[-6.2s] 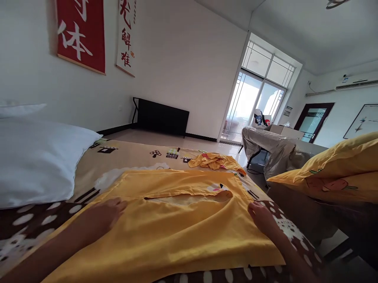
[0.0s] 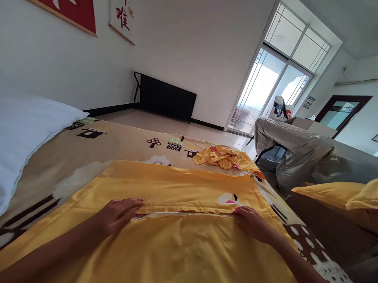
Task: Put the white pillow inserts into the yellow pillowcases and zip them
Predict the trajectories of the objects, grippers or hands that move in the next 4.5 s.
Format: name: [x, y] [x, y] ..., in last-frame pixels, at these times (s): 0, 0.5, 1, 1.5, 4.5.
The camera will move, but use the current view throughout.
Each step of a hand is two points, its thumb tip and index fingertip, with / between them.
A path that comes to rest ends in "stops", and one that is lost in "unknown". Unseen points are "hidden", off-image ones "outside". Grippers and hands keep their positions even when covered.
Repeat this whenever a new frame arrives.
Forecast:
left hand: [136, 209]/[144, 205] [135, 220]/[143, 213] [137, 219]/[144, 210] [133, 214]/[132, 219] [135, 225]/[156, 211]
right hand: [238, 221]/[233, 218] [240, 220]/[238, 220] [239, 222]/[239, 221] [244, 215]/[238, 216] [210, 272]/[204, 244]

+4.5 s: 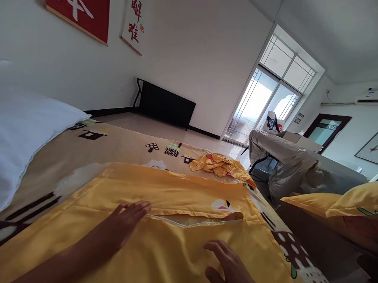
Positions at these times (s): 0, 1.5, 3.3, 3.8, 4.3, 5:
yellow zippered pillowcase: [174, 237] [176, 245] stops
right hand: [202, 270]/[198, 244] [298, 277]/[295, 275] [264, 282]/outside outside [224, 255]/[220, 237] [263, 252]/[258, 237]

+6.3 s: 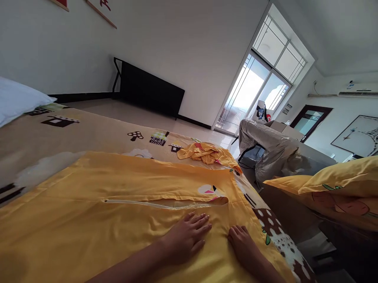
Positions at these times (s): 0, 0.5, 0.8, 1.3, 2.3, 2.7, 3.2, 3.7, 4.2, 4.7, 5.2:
left hand: [205, 244]/[215, 227] [204, 244]/[215, 227] [204, 245]/[215, 227] [209, 238]/[211, 232] [171, 208]/[178, 203] [136, 174]/[138, 166] unknown
right hand: [232, 236]/[230, 240] [247, 254]/[240, 255] [245, 252]/[240, 256] [256, 255]/[245, 251] [198, 187]/[194, 186] [192, 181]/[193, 174] [227, 185]/[228, 179] [223, 182]/[224, 179] [200, 180]/[199, 173] [221, 180]/[223, 173] [222, 179]/[226, 173]

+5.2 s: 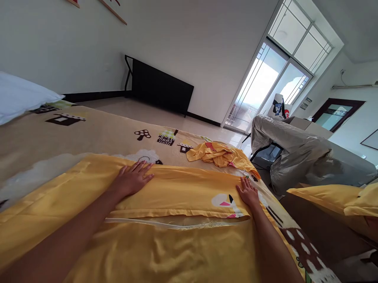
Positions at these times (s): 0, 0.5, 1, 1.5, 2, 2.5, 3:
yellow zippered pillowcase: [168, 239] [168, 239] [168, 239] [169, 242] [177, 244] [178, 248] [181, 254]
right hand: [238, 185]/[242, 177] [239, 183]/[241, 176] [170, 277]/[169, 247] [173, 276]/[176, 256] outside outside outside

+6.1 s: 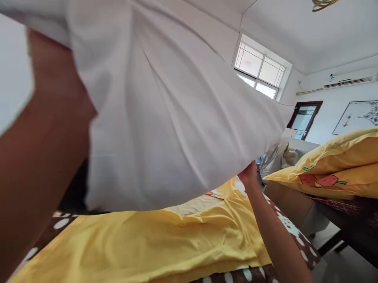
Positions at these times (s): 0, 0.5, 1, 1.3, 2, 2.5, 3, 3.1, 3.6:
white pillow insert: [174, 114] [197, 151] [222, 192] [225, 187] [227, 187] [232, 189] [228, 185] [228, 184] [232, 182]
right hand: [250, 154]/[242, 151] [265, 168]/[271, 153] [196, 154]/[199, 151] [199, 143]/[200, 150] [181, 160]/[187, 168] [173, 212]/[167, 213] [171, 196]/[168, 191] [174, 191]/[170, 187] [171, 216]/[165, 206]

